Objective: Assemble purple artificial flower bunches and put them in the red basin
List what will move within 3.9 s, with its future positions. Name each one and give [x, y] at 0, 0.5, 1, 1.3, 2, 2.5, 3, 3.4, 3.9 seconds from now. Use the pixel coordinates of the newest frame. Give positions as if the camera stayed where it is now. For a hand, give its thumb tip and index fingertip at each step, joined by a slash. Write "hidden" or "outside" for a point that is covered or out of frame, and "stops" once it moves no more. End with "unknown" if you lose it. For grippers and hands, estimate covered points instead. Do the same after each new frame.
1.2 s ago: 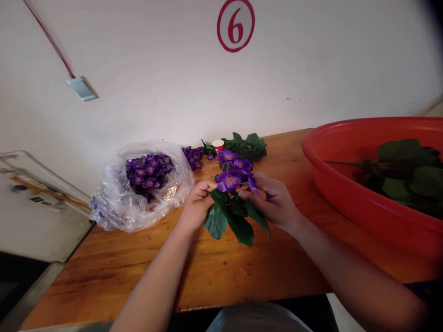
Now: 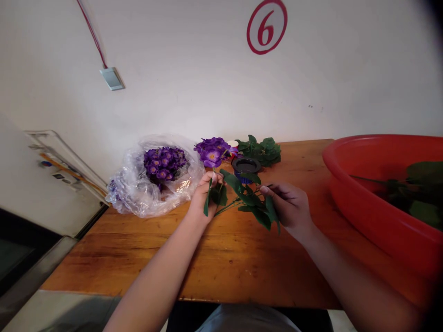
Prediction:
leafy artificial flower bunch: [234, 184] [243, 188] [252, 194] [253, 191] [252, 195] [252, 193] [248, 192] [249, 197] [250, 198]
left hand: [219, 178]/[215, 183] [230, 184]/[228, 184] [235, 187]/[235, 184] [234, 196]/[236, 193] [247, 197]/[245, 197] [242, 192]/[238, 197] [231, 191]/[236, 194] [244, 196]/[237, 206] [251, 218]/[248, 211]

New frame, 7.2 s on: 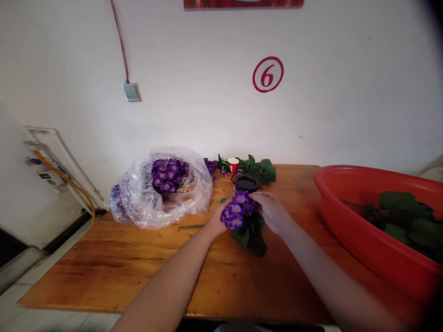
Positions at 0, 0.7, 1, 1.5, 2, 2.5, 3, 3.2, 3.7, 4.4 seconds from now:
leafy artificial flower bunch: [246, 230] [250, 229] [248, 228] [245, 231] [244, 228] [248, 222] stops
purple flower cluster: [237, 211] [240, 210] [239, 209] [237, 209] [239, 211] [260, 177] [256, 178] [256, 179] [257, 177] [260, 176]
left hand: [243, 212]/[244, 204] [248, 218]/[251, 211] [242, 215]/[246, 213] [241, 215]/[244, 215] [240, 213]/[242, 216] [244, 214]/[241, 218] [243, 215]/[242, 219] [243, 215]/[242, 219] [243, 216]/[242, 219] [243, 210]/[236, 214]
right hand: [250, 196]/[250, 201] [253, 209]/[260, 216] [251, 202]/[249, 191] [234, 221]/[233, 207] [243, 212]/[237, 212] [260, 176]/[260, 176] [255, 177]/[254, 176] [255, 178]/[254, 177] [255, 176]/[255, 175] [262, 177]/[263, 176]

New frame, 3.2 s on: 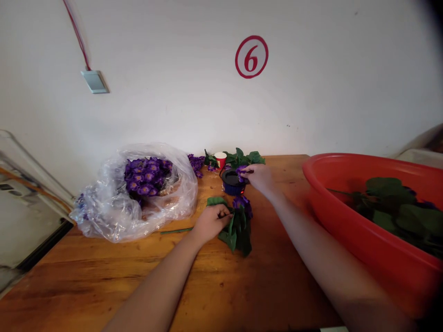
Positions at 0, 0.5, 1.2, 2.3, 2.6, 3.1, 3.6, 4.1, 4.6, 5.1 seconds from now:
purple flower cluster: [242, 174] [243, 173] [245, 172] [256, 194] [256, 195] [256, 195] [257, 194] [255, 198] [254, 200] [251, 201]
right hand: [241, 173]/[240, 172] [241, 171]/[242, 170] [247, 174]/[248, 172] [260, 197]/[262, 196] [259, 198]/[262, 196] [258, 197]/[262, 196] [260, 197]/[263, 196] [258, 199]/[262, 197] [251, 205]/[246, 198] [243, 210]/[252, 213]

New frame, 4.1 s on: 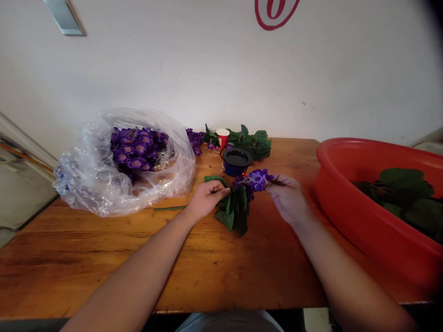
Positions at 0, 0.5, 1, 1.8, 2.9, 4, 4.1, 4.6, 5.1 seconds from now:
leafy artificial flower bunch: [233, 204] [235, 205] [237, 207] [234, 208] [232, 206] [244, 197] stops
purple flower cluster: [258, 180] [257, 182] [252, 183] [247, 186] [247, 184] [262, 174] [262, 176] hidden hidden
left hand: [230, 190]/[221, 197] [232, 196]/[230, 200] [229, 199]/[228, 203] [222, 202]/[226, 204] [225, 201]/[227, 202] [230, 200]/[229, 204] [228, 198]/[226, 202] [231, 195]/[225, 199] [234, 206]/[232, 207]
right hand: [262, 182]/[266, 180] [254, 188]/[247, 180] [243, 192]/[251, 196] [242, 195]/[244, 197] [240, 193]/[241, 193] [258, 181]/[266, 168] [261, 183]/[268, 171] [244, 197]/[236, 193] [244, 200]/[242, 204]

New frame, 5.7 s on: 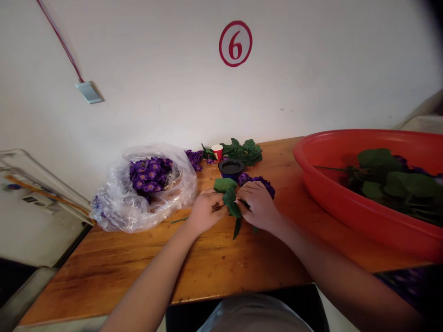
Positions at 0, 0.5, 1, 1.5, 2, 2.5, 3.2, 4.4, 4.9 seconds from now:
leafy artificial flower bunch: [239, 197] [237, 200] [238, 201] [236, 203] stops
left hand: [226, 207]/[223, 211] [226, 209]/[225, 211] [227, 213]/[229, 214] [228, 214]/[223, 217] [221, 219]/[216, 219] [216, 222]/[214, 223] [219, 218]/[221, 221] [215, 204]/[218, 204] [225, 205]/[226, 207]
right hand: [238, 201]/[237, 203] [236, 202]/[237, 206] [235, 208]/[235, 210] [234, 208]/[235, 213] [236, 208]/[237, 215] [235, 208]/[236, 215] [230, 214]/[228, 214] [225, 214]/[227, 218] [225, 214]/[225, 217]

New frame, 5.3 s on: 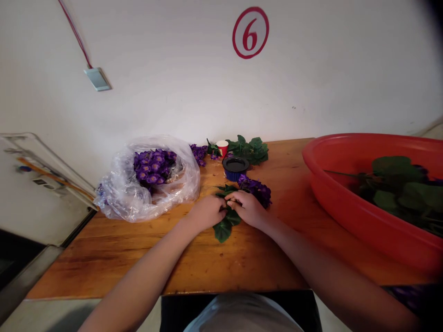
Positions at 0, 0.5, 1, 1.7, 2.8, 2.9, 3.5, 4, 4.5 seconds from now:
purple flower cluster: hidden hidden hidden [153, 168] [219, 198] stops
right hand: [230, 202]/[225, 200] [232, 198]/[227, 191] [164, 191]/[162, 186] [167, 168]/[161, 164] [241, 187]/[242, 194] [246, 185]/[248, 193] [247, 189]/[257, 195] [246, 192]/[256, 199] [247, 190]/[254, 195]

